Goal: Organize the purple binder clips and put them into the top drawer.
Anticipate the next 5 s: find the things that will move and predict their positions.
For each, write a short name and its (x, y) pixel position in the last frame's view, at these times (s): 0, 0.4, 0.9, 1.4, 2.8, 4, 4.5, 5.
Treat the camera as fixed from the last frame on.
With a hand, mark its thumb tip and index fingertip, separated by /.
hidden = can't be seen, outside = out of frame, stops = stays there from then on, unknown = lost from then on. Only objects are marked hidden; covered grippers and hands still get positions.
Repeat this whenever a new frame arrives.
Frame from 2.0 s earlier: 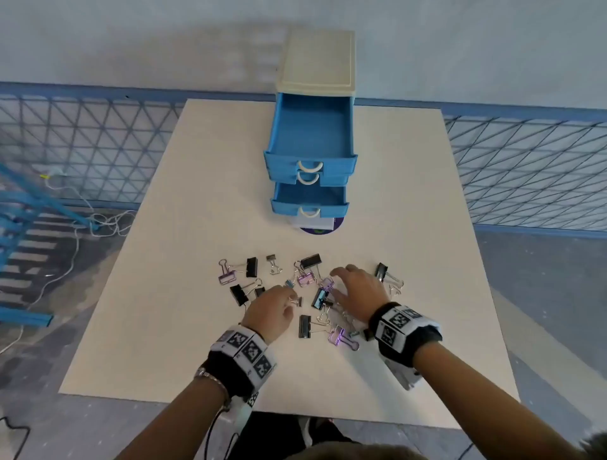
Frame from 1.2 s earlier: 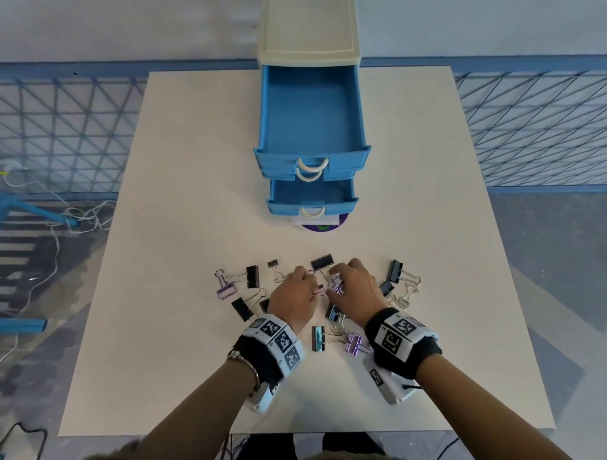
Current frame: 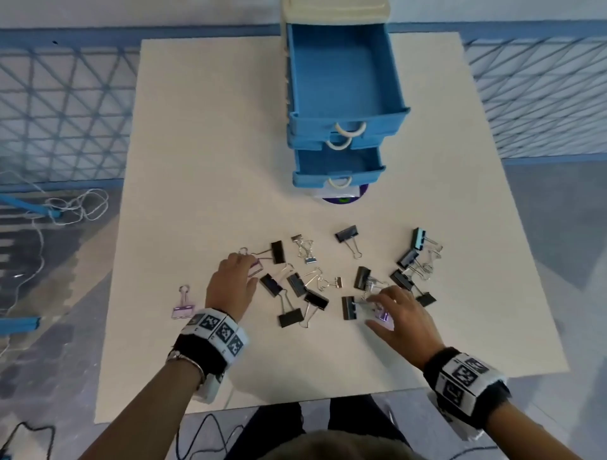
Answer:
purple binder clip: (253, 267) (248, 275) (206, 319) (204, 315) stops
purple binder clip: (383, 315) (388, 316) (297, 326) (236, 306) hidden (237, 309) stops
small silver binder clip: (298, 240) (298, 240) (298, 240) (298, 240) (312, 250) (330, 219) stops
small silver binder clip: (334, 283) (334, 283) (334, 283) (334, 283) (340, 232) (349, 225) stops
black binder clip: (346, 233) (346, 233) (346, 233) (346, 233) hidden (355, 268) (332, 286) (333, 289)
black binder clip: (362, 278) (362, 278) (362, 278) (362, 278) (362, 278) (362, 278) (351, 285) (354, 280)
left hand: (254, 278)/(253, 261) (249, 284)/(247, 279) (202, 339)/(205, 329) (205, 330)/(208, 311) (302, 247)/(301, 243) (359, 278)/(363, 259) (358, 327)/(360, 294) (357, 336)/(372, 314)
right hand: (368, 330)/(370, 308) (381, 327)/(382, 313) (293, 337)/(289, 328) (251, 302)/(239, 293) (348, 234)/(347, 226) (418, 266)/(410, 249) (416, 328)/(402, 301) (406, 318)/(411, 319)

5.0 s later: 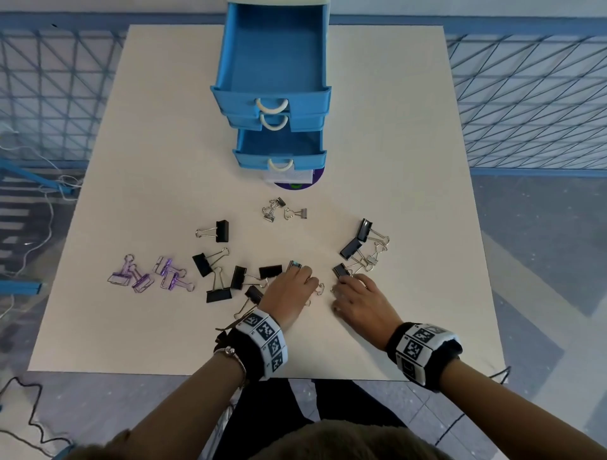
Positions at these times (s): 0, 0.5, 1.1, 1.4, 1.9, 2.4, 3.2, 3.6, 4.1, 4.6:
small silver binder clip: hidden (298, 251) (277, 237) stops
small silver binder clip: (334, 305) (329, 309) (302, 235) stops
small silver binder clip: (373, 258) (373, 258) (373, 258) (373, 258) (373, 258) (373, 258) (400, 239) (376, 214) (316, 220) (315, 230)
black binder clip: (222, 230) (222, 230) (222, 230) (223, 232) (270, 270) (274, 272) (281, 275) stops
black binder clip: (202, 265) (202, 265) (226, 279) (239, 286) (261, 299) hidden hidden hidden hidden hidden
black binder clip: (219, 295) (219, 295) (219, 295) (219, 295) (247, 326) (259, 302) (259, 302) (259, 302) (259, 302) (259, 324)
black binder clip: (254, 295) (254, 295) (254, 295) (254, 295) (272, 314) (279, 312) stops
black binder clip: (238, 277) (238, 277) (238, 277) (238, 277) (238, 277) (238, 277) (238, 277) (238, 277) (238, 277) (275, 305)
black binder clip: (270, 271) (270, 271) (270, 271) (267, 271) (291, 284) (306, 286) stops
black binder clip: (281, 298) (281, 298) (281, 298) (279, 306) (297, 319) (315, 332) stops
black binder clip: (295, 266) (322, 300) stops
black binder clip: (364, 230) (364, 230) (364, 230) (364, 230) (364, 230) (364, 230) (348, 235) (361, 247) (338, 248) (338, 248)
black binder clip: (351, 248) (351, 248) (351, 248) (351, 248) (351, 248) (351, 248) (348, 259) (350, 263) (351, 268) (353, 274)
black binder clip: (341, 272) (341, 270) (341, 270) (341, 270) (341, 270) (343, 273) (341, 284) (343, 290) (346, 297) (343, 298)
black binder clip: (360, 293) (360, 293) (360, 293) (360, 293) (360, 293) (360, 294) (387, 297) (387, 297) (387, 297) hidden
left hand: (288, 321)/(305, 300) (290, 251)/(292, 251) (207, 241)/(215, 218) (207, 270)/(218, 228) (245, 306)/(263, 265) (284, 276)/(295, 248) (348, 267)/(355, 239) (362, 279)/(363, 256) (265, 279)/(255, 250) (289, 350)/(280, 277)
right hand: (342, 309)/(345, 309) (333, 317)/(332, 302) (294, 237)/(296, 226) (262, 309)/(253, 273) (288, 330)/(282, 297) (341, 286)/(347, 265) (384, 269)/(387, 253) (375, 235)/(367, 215) (318, 242)/(304, 221) (325, 354)/(340, 274)

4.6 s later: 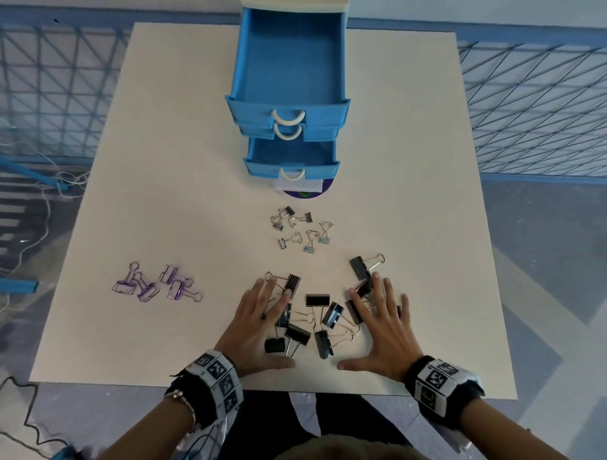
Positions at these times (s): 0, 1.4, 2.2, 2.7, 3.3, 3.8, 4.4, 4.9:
purple binder clip: (125, 283) (125, 283) (125, 283) (125, 283) (134, 277) (160, 265) (157, 265) (148, 284)
purple binder clip: (146, 290) (146, 290) (146, 290) (146, 290) (151, 291) (172, 278) (162, 278) (162, 278)
purple binder clip: (171, 275) (171, 275) (171, 275) (171, 275) (176, 279) (182, 262) (184, 260) (179, 259)
purple binder clip: (179, 290) (179, 290) (179, 290) (179, 290) (177, 294) (176, 287) (175, 277) (177, 275)
small silver binder clip: (288, 212) (288, 212) (276, 221) (268, 227) stops
black binder clip: (292, 284) (324, 291) stops
black binder clip: (275, 345) (330, 331) (325, 326) stops
black binder clip: (298, 334) (348, 340) stops
black binder clip: (284, 316) (344, 312) stops
black binder clip: (318, 300) (361, 288) hidden hidden (361, 288) stops
black binder clip: (323, 344) (367, 345) stops
black binder clip: (333, 315) (387, 316) hidden hidden (386, 314) stops
black binder clip: (359, 268) (376, 271) hidden hidden (372, 272) stops
black binder clip: (364, 287) (395, 274) hidden hidden (395, 276) stops
black binder clip: (354, 311) (367, 304) hidden hidden (366, 303) stops
left hand: (299, 365)/(290, 289) (346, 343)/(344, 294) (277, 244)/(300, 218) (247, 249)/(255, 219) (148, 302)/(147, 278) (170, 298)/(171, 266) (151, 290)/(151, 262) (151, 296)/(147, 273)
right hand: (335, 369)/(351, 287) (366, 347)/(367, 283) (303, 277)/(305, 239) (271, 276)/(280, 254) (206, 314)/(180, 292) (201, 289)/(174, 263) (212, 281)/(213, 258) (177, 287)/(184, 263)

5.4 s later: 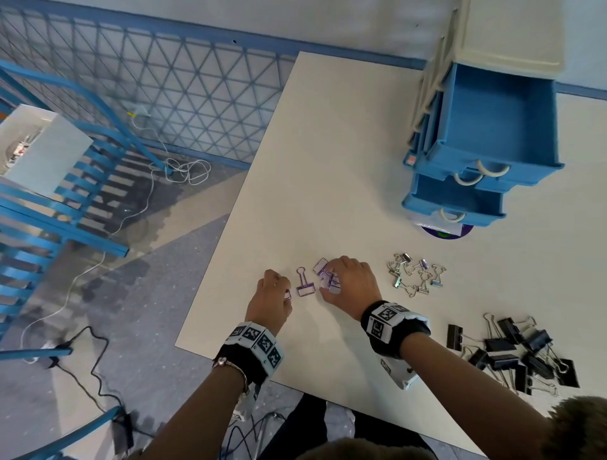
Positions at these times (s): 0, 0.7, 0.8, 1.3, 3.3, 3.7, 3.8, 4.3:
purple binder clip: (286, 295) hidden hidden hidden (378, 192) (394, 176) (398, 172) (418, 152)
purple binder clip: (304, 285) (307, 285) (310, 285) (316, 287) (430, 184) (507, 126) (524, 113) (524, 113)
purple binder clip: (322, 268) (322, 269) (321, 269) (344, 271) (491, 120) stops
purple binder clip: (332, 282) (341, 278) (342, 278) (348, 275) (486, 139) stops
left hand: (285, 299)/(288, 289) (304, 303)/(307, 278) (308, 301)/(309, 278) (314, 299)/(316, 282) (420, 207)/(435, 189) unknown
right hand: (324, 286)/(329, 273) (318, 271)/(320, 260) (320, 268)/(320, 260) (340, 275)/(334, 260) (551, 275)/(548, 255) unknown

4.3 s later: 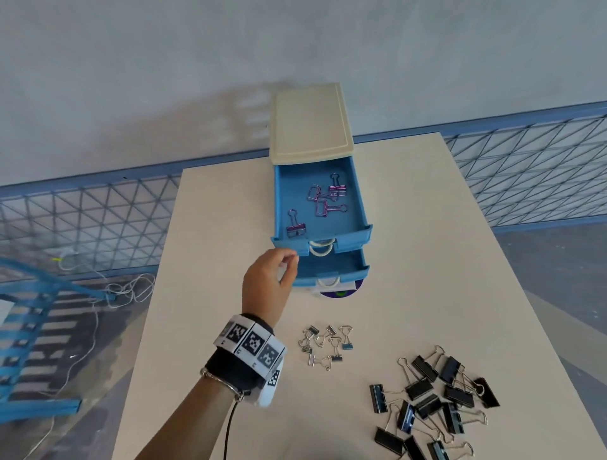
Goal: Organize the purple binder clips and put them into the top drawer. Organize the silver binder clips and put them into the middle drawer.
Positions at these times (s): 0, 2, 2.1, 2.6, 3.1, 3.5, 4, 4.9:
small silver binder clip: (313, 330) (313, 330) (313, 330) (302, 344) (297, 344) (290, 334) (309, 217) (295, 215)
small silver binder clip: (305, 345) (305, 345) (305, 345) (299, 343) (293, 341) (287, 339) (296, 297) (313, 225)
small silver binder clip: (336, 354) (336, 354) (336, 354) (342, 347) (343, 339) (344, 340) (345, 343) (334, 206)
small silver binder clip: (347, 341) (347, 341) (347, 341) (347, 335) (348, 329) (351, 335) (349, 331) (330, 200)

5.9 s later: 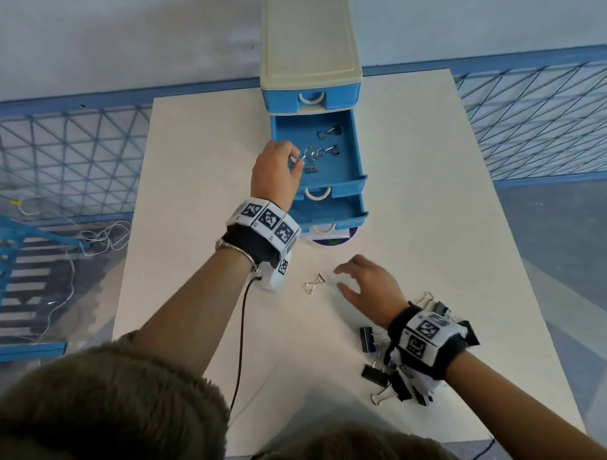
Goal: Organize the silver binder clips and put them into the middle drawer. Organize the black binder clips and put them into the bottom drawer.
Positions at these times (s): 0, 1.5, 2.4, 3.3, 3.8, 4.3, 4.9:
blue middle drawer: (318, 156) (318, 156) (315, 140) (315, 125) stops
black binder clip: (367, 340) (367, 340) (367, 340) (367, 340) (368, 338) (355, 327) hidden
black binder clip: (375, 376) (375, 376) (375, 376) (375, 376) (376, 375) (365, 352) (349, 326)
left hand: (297, 159)/(295, 156) (270, 385)/(272, 359) (269, 412)/(258, 363) (271, 382)/(262, 357) (370, 385)/(381, 344) (362, 365)/(365, 341) (355, 331)/(355, 316)
right hand: (341, 282)/(335, 271) (336, 195)/(346, 163) (335, 154)/(372, 109) (377, 174)/(390, 156) (434, 350)/(434, 336) (437, 353)/(434, 341) (388, 397)/(395, 365)

